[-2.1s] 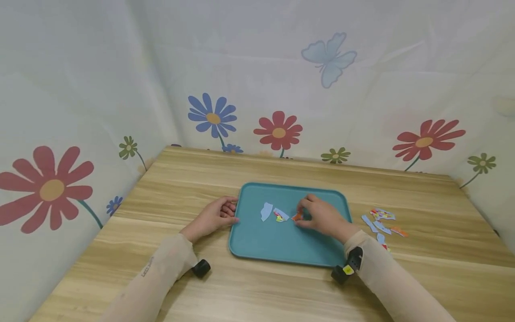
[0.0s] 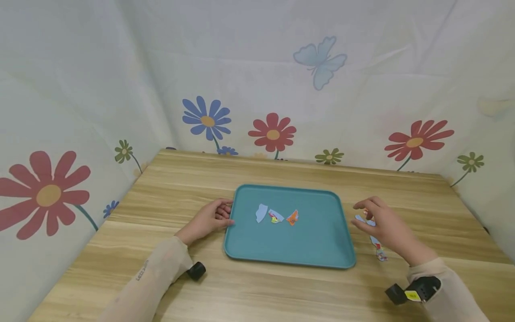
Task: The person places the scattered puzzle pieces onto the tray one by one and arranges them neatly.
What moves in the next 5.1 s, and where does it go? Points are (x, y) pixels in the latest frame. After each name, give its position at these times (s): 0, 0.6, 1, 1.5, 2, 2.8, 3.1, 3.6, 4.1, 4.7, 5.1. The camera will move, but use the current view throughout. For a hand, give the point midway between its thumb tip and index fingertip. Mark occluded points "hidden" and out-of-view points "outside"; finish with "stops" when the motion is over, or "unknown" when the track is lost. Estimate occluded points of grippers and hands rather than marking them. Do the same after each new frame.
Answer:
right hand: (345, 214) (357, 223) (361, 231) (366, 239) (368, 245) (367, 244) (368, 245) (367, 243) (366, 240) (368, 241) (369, 238)

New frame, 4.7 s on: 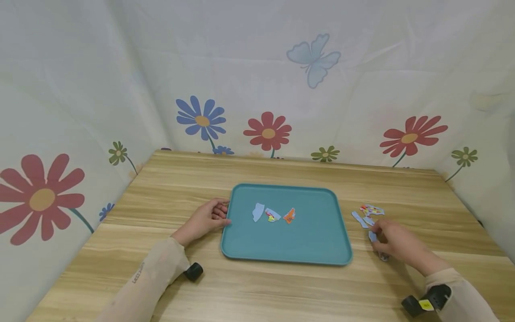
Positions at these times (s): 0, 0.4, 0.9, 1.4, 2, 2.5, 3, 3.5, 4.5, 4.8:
long blue puzzle piece with red pattern: (376, 242) (377, 239) (377, 232) (367, 224) (346, 218) (329, 218) (314, 218) (306, 219) stops
right hand: (364, 237) (365, 234) (362, 225) (351, 218) (334, 213) (318, 212) (304, 212) (297, 213) stops

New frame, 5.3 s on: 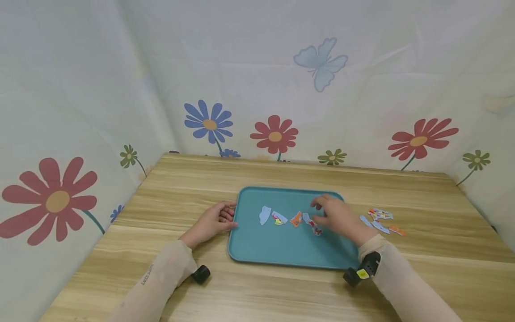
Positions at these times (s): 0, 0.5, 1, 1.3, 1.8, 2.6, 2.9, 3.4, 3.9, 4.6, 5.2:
right hand: (306, 211) (320, 205) (339, 208) (347, 211) (354, 214) (357, 221) (356, 221) (356, 221) (356, 220) (357, 221) (354, 216)

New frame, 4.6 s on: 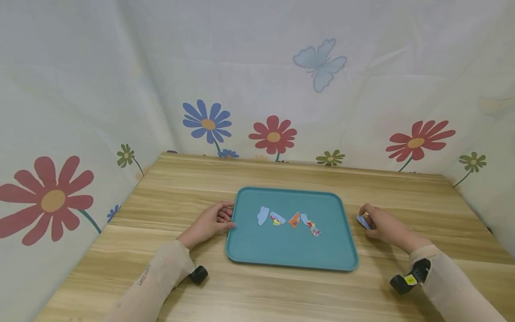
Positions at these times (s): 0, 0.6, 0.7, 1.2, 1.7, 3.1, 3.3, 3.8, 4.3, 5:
narrow plain blue puzzle strip: (364, 223) (362, 219) (360, 218) (347, 218) (332, 222) (323, 224) stops
right hand: (355, 221) (352, 217) (349, 216) (338, 216) (324, 220) (317, 221) (318, 218) (327, 212) (352, 210) (365, 220)

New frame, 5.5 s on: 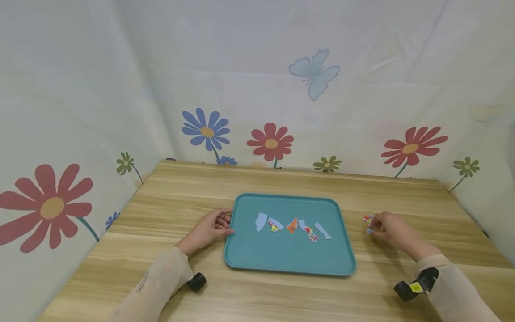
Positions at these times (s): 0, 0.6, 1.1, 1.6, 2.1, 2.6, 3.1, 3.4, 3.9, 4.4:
short curved blue puzzle piece: (373, 231) (372, 231) (372, 230) (374, 226) (368, 222) (342, 223) (319, 225) (305, 229) (288, 235) (277, 240)
right hand: (362, 230) (363, 230) (363, 229) (365, 225) (355, 222) (332, 222) (312, 223) (298, 227) (281, 234) (271, 237)

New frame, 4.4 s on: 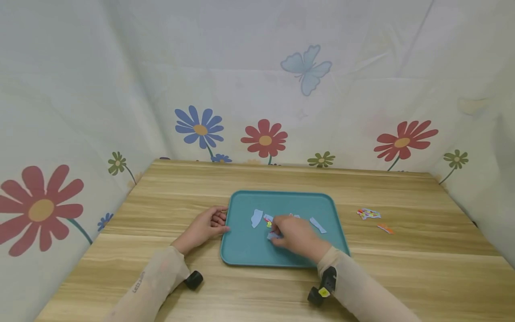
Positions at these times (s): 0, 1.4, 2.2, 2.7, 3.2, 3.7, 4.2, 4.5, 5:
right hand: (268, 234) (278, 224) (316, 203) (334, 200) (342, 201) (351, 206) (356, 209) stops

